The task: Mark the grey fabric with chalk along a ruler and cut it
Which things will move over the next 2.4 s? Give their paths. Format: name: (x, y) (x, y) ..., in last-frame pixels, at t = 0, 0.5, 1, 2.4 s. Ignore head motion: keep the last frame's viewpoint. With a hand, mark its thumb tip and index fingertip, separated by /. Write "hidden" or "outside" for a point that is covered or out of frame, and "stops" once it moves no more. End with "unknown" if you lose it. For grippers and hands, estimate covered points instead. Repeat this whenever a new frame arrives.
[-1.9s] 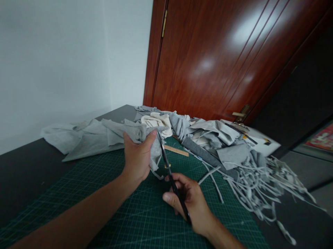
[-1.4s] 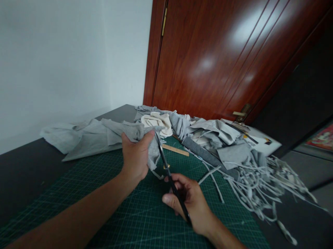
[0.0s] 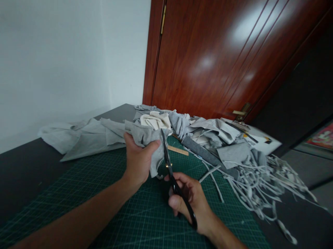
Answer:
left hand: (159, 140)/(140, 131) (165, 142)/(145, 131) (169, 146)/(149, 131) (166, 142)/(151, 130)
right hand: (167, 204)/(164, 185) (170, 202)/(165, 181) (172, 197)/(166, 181) (176, 192)/(166, 179)

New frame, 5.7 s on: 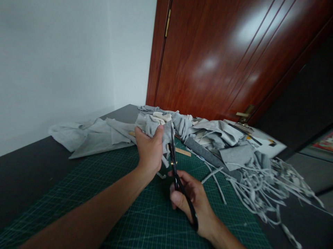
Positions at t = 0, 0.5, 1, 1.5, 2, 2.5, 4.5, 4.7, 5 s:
black tailor scissors: (175, 177) (178, 175) (179, 173) (178, 174) (179, 173) (182, 172) stops
small grey fabric piece: (156, 133) (158, 133) (160, 134) (157, 133) (160, 134) (163, 132) hidden (164, 134) (164, 134)
right hand: (170, 195)/(165, 178) (172, 193)/(168, 176) (173, 189)/(170, 174) (169, 197)/(169, 176) (173, 190)/(170, 175) (176, 188)/(173, 173) (180, 189)/(173, 175) stops

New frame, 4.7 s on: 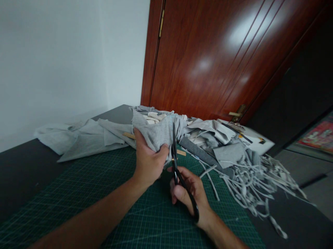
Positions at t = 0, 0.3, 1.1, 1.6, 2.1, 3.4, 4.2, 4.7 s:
black tailor scissors: (175, 172) (176, 172) (176, 171) (177, 170) (177, 170) (180, 169) (181, 169) (184, 166)
small grey fabric piece: (158, 135) (158, 135) (158, 135) (159, 135) (159, 135) (162, 137) (164, 138) (170, 141)
left hand: (163, 143)/(148, 122) (165, 143)/(151, 122) (166, 144)/(152, 122) (167, 144)/(152, 122) (166, 144)/(152, 122) (169, 146)/(158, 124) (168, 148)/(162, 129) (174, 156)/(164, 130)
right hand: (173, 189)/(167, 175) (173, 187)/(168, 173) (169, 185)/(168, 174) (169, 182)/(168, 174) (166, 183)/(169, 174) (166, 184)/(171, 172) (167, 180)/(171, 171) (171, 176)/(175, 169)

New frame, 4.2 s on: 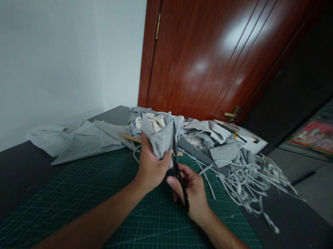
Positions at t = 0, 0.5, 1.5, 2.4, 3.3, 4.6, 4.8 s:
black tailor scissors: (177, 169) (180, 166) (188, 157) (179, 165) (184, 160) (161, 182) (159, 185)
small grey fabric piece: (161, 139) (167, 141) (166, 139) (163, 172) (164, 173) (123, 131) (123, 131)
left hand: (165, 148)/(159, 130) (170, 157)/(160, 131) (170, 154)/(169, 132) (167, 184)/(175, 150) (178, 180)/(179, 168) (137, 128)/(128, 117) (138, 129)/(128, 118)
right hand: (163, 180)/(167, 171) (167, 176)/(172, 169) (183, 160)/(180, 164) (170, 174)/(171, 174) (173, 174)/(178, 164) (174, 213)/(155, 195) (170, 220)/(155, 195)

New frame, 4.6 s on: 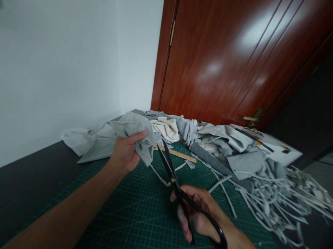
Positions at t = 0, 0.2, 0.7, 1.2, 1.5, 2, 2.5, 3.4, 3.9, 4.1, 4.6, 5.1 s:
black tailor scissors: (177, 191) (175, 193) (176, 192) (177, 192) (177, 192) (178, 192) (179, 190) (181, 186) stops
small grey fabric piece: (139, 134) (140, 134) (141, 133) (139, 132) (138, 131) (137, 131) (146, 139) (152, 142) (152, 142) (152, 142) (153, 145) (154, 145)
left hand: (153, 132)/(144, 121) (155, 133)/(145, 122) (159, 138)/(149, 126) (159, 136)/(146, 121) (158, 136)/(147, 123) (156, 134)/(146, 123) (167, 144)/(159, 134) (171, 150)/(161, 141) (171, 149)/(159, 143) (171, 149)/(160, 145) (171, 152)/(161, 143) (171, 152)/(161, 142)
right hand: (193, 229)/(170, 203) (189, 238)/(169, 203) (186, 231)/(170, 201) (186, 231)/(170, 201) (188, 232)/(171, 202) (187, 229)/(171, 203) (184, 220)/(172, 197) (186, 212)/(173, 193) (185, 209)/(174, 194) (183, 207)/(174, 195) (181, 206)/(175, 195) (176, 207)/(175, 196)

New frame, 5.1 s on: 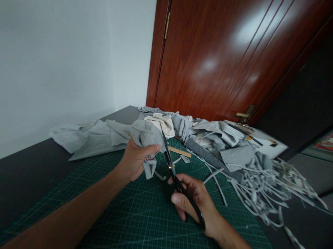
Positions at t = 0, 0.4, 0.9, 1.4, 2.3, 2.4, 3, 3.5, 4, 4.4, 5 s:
small grey fabric piece: (147, 140) (147, 140) (146, 138) (152, 144) (150, 145) (149, 145) (150, 142) (150, 143) (151, 146) stops
left hand: (165, 147)/(155, 137) (165, 147)/(155, 138) (166, 144)/(157, 134) (170, 152)/(163, 141) (164, 141)/(156, 131) (164, 143)/(156, 133) (161, 145)/(152, 132) (161, 146)/(153, 131) (165, 143)/(157, 134) (168, 147)/(160, 135) (167, 147)/(159, 136)
right hand: (169, 198)/(169, 188) (165, 202)/(169, 188) (163, 207)/(167, 188) (169, 202)/(168, 185) (160, 205)/(166, 187) (159, 207)/(165, 188) (162, 204)/(166, 185) (171, 205)/(166, 187) stops

